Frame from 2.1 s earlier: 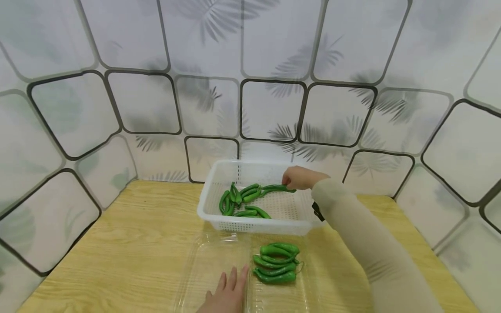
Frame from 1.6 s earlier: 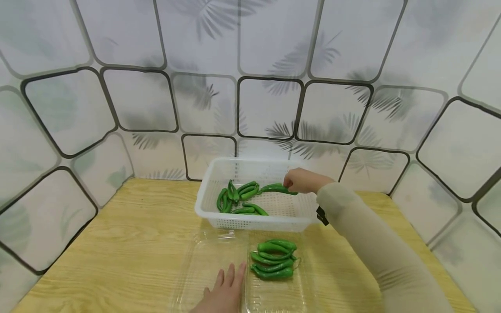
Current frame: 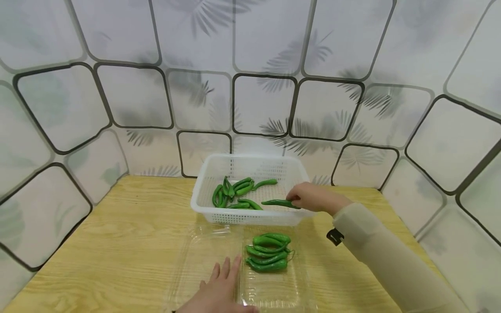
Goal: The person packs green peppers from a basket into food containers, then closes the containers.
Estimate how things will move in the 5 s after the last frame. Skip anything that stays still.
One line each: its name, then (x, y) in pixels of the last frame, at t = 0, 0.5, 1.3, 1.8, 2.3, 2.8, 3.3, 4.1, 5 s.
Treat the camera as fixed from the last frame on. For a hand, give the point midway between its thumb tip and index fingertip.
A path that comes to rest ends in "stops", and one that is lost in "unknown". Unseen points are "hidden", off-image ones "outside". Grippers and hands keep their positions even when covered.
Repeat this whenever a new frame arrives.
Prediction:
long dark green pepper: (279, 203) (279, 208) (278, 216) (277, 226) (275, 244) (270, 269) (267, 273) stops
right hand: (289, 206) (288, 210) (288, 218) (287, 228) (285, 246) (282, 270) (280, 274) (279, 275) (277, 253)

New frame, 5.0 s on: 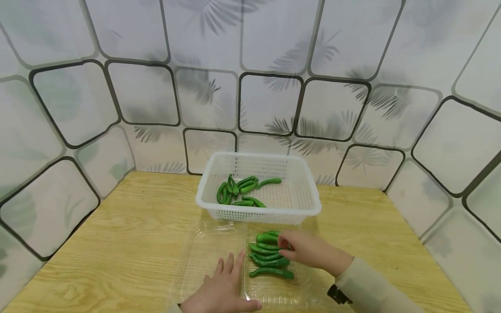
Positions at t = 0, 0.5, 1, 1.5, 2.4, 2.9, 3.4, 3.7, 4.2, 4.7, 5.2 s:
curved green pepper: (269, 181) (269, 181) (269, 181) (269, 181) (269, 181) (267, 181) (269, 183) (270, 183) (273, 177) (276, 176) (278, 187)
right hand: (280, 251) (277, 200) (275, 173) (273, 157) (271, 177) (273, 185) (276, 191) (277, 191) (280, 182) (283, 180) (286, 189)

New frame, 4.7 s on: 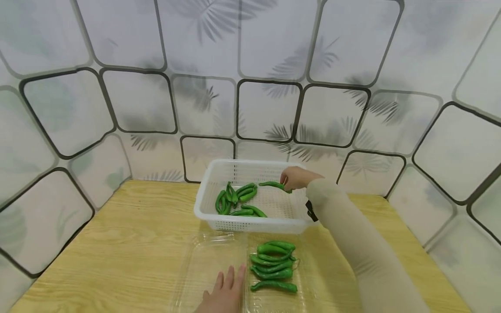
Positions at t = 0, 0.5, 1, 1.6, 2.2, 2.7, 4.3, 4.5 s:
curved green pepper: (276, 184) (278, 196) (281, 204) (282, 208) (283, 210) (283, 214) (278, 295) (280, 296)
right hand: (283, 187) (286, 196) (288, 204) (291, 208) (292, 210) (294, 215) (288, 291) unknown

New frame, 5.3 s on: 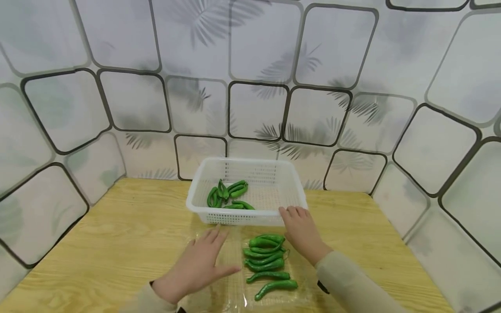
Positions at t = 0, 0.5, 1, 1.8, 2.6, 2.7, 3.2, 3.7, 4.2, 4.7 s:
glossy green pepper: hidden hidden hidden hidden hidden hidden (224, 202) (222, 202) (229, 203) (236, 201)
left hand: (235, 247) (225, 246) (230, 220) (228, 203) (219, 208) (220, 208) (222, 203) (221, 197) (226, 198) (230, 204)

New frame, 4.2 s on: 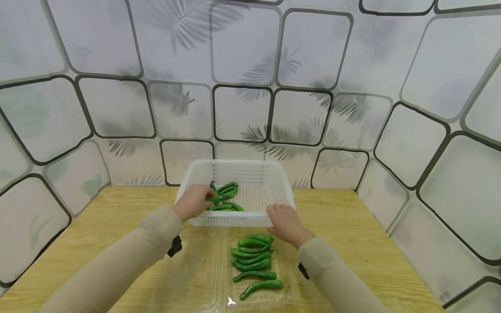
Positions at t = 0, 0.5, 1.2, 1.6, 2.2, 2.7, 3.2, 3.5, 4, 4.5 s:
glossy green pepper: (217, 206) (223, 203) (240, 231) (249, 250) (257, 271) (259, 274) (259, 271) (259, 272) (250, 282) (250, 282)
left hand: (214, 201) (218, 206) (235, 235) (241, 253) (245, 274) (247, 279) (247, 279) (248, 279) (243, 239) (226, 205)

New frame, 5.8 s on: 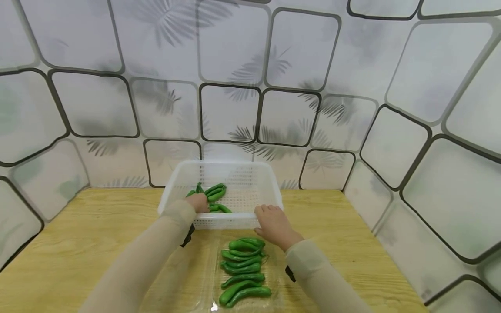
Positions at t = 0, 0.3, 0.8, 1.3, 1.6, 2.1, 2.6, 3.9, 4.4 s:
thick light green pepper: (213, 208) (212, 210) (212, 209) (212, 209) (214, 198) (216, 189) (218, 189) (257, 277) (266, 285)
left hand: (207, 213) (204, 212) (204, 211) (208, 208) (209, 201) (211, 193) (211, 194) (248, 282) (256, 295)

